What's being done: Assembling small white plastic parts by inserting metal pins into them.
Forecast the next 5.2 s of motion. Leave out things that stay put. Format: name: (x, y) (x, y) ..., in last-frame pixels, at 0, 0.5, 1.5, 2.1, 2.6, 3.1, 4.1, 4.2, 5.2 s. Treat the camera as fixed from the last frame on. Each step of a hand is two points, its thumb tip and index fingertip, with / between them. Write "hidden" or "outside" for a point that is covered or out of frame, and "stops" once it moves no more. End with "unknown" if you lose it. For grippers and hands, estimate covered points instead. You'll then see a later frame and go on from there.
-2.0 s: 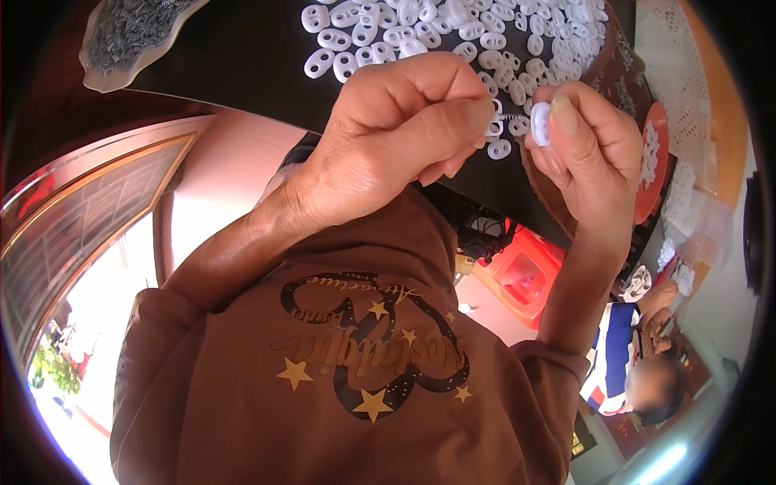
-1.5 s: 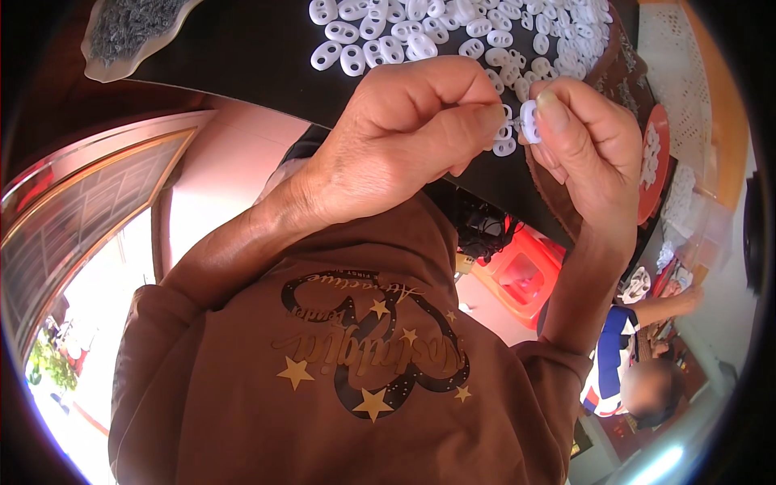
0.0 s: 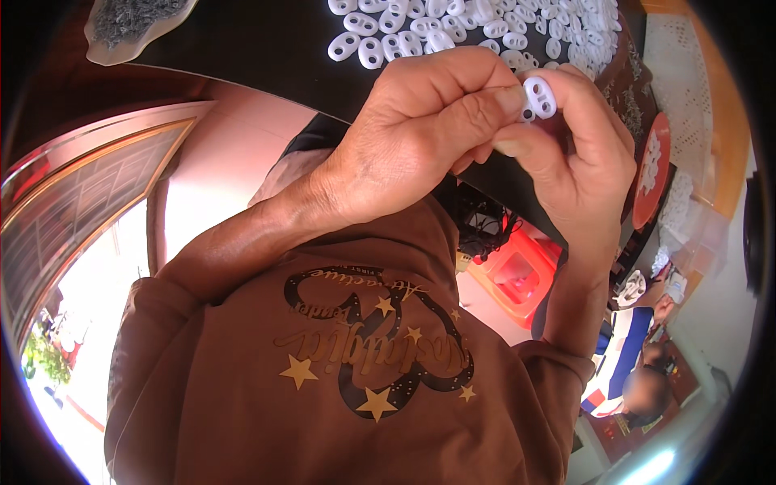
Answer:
white oval cord-lock shell: (541, 97) (537, 113) (534, 125) (530, 126) (522, 139) (519, 142) (523, 154) (523, 155) hidden
white two-hole plastic insert: (527, 107) (528, 123) (525, 130) (522, 133) hidden hidden hidden hidden hidden
left hand: (514, 94)/(518, 120) (521, 90)/(525, 118) (521, 103)/(513, 139) (516, 107)/(518, 137) (513, 119)/(506, 143) (511, 122)/(492, 138) (516, 134)/(497, 151) (518, 134)/(499, 151) (524, 172)/(494, 177)
right hand: (509, 113)/(529, 76) (501, 123)/(515, 84) (521, 152)/(509, 144) (494, 131)/(522, 101) (497, 143)/(522, 119) (502, 139)/(521, 127) (544, 153)/(537, 154) (542, 148)/(533, 152) (557, 70)/(560, 57)

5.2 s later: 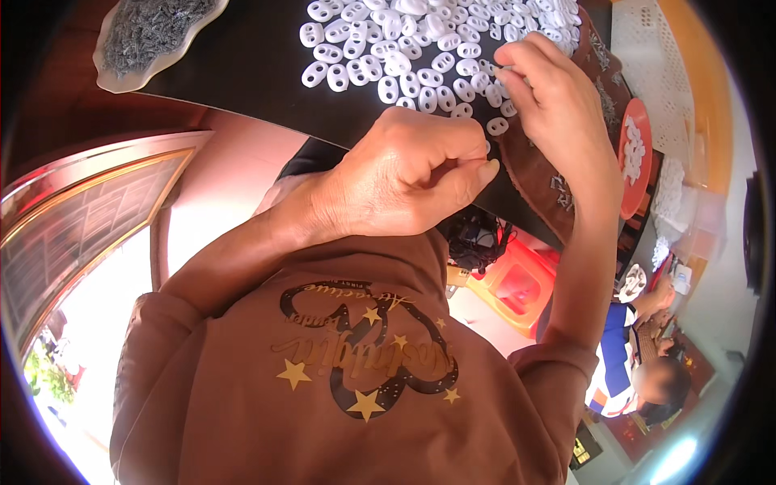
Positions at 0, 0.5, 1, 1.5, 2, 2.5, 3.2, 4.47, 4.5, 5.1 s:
white two-hole plastic insert: hidden (499, 58) (482, 115) (486, 138) (472, 137) (472, 140) (485, 163) (539, 182) (542, 181) (531, 161)
left hand: (481, 168)/(453, 176) (480, 155)/(461, 167) (483, 126)/(488, 140) (487, 155)/(488, 162) (470, 148)/(475, 156) (471, 150)/(462, 163) (480, 172)/(478, 178) (537, 189)/(530, 195) (542, 189)/(533, 194) (527, 169)/(525, 178)
right hand: (511, 72)/(513, 58) (510, 64)/(519, 59) (504, 144)/(504, 125) (500, 144)/(502, 139) (490, 150)/(500, 145) (581, 151)/(582, 143) (579, 182)/(581, 178) (586, 164)/(582, 165) (587, 166)/(583, 166) (577, 146)/(576, 143)

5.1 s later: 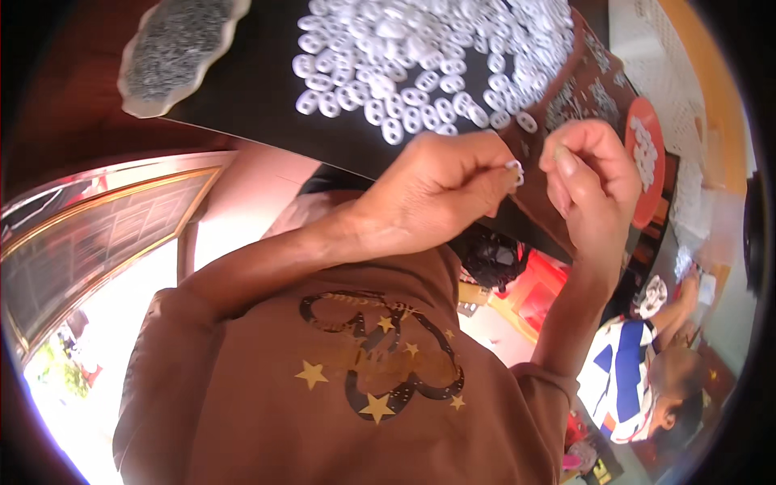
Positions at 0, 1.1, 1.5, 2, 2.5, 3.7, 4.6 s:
white two-hole plastic insert: (514, 172) (457, 136) (452, 131) (445, 132) (444, 134) (447, 137) (449, 141)
small metal spring: hidden (469, 120) (459, 125) (449, 127) (456, 132) (457, 135) hidden
left hand: (509, 181)/(510, 190) (443, 133)/(454, 155) (438, 132)/(454, 150) (433, 132)/(444, 151) (431, 129)/(439, 152) (433, 134)/(441, 156) (436, 140)/(444, 160)
right hand: (561, 151)/(560, 149) (483, 108)/(484, 126) (465, 111)/(468, 129) (455, 118)/(463, 132) (461, 122)/(473, 146) (461, 126)/(474, 146) (505, 65)/(507, 61)

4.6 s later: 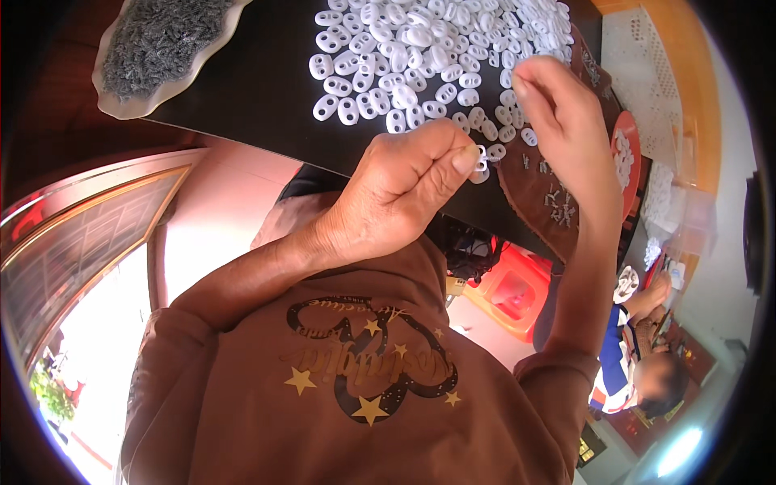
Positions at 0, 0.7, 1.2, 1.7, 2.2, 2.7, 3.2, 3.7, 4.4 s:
white two-hole plastic insert: (479, 158) (479, 159) (479, 159) (480, 158) (472, 156) (458, 138) (477, 172) (479, 169) (483, 162)
small metal spring: hidden (489, 156) (489, 156) (491, 155) (487, 150) (473, 133) (489, 172) (490, 167) hidden
white oval cord-lock shell: hidden (500, 77) (501, 76) (499, 79) (491, 108) (479, 150) (503, 165) (503, 165) (498, 159)
left hand: (470, 158)/(469, 175) (462, 165)/(467, 177) (463, 159)/(471, 170) (462, 160)/(473, 170) (455, 156)/(469, 169) (436, 130)/(456, 156) (466, 167)/(467, 187) (470, 162)/(469, 180) (476, 160)/(470, 179)
right hand: (525, 84)/(525, 79) (514, 84)/(523, 75) (512, 84)/(518, 66) (500, 85)/(510, 78) (484, 124)/(478, 104) (487, 153)/(478, 142) (515, 158)/(504, 173) (510, 157)/(505, 173) (502, 152)/(502, 167)

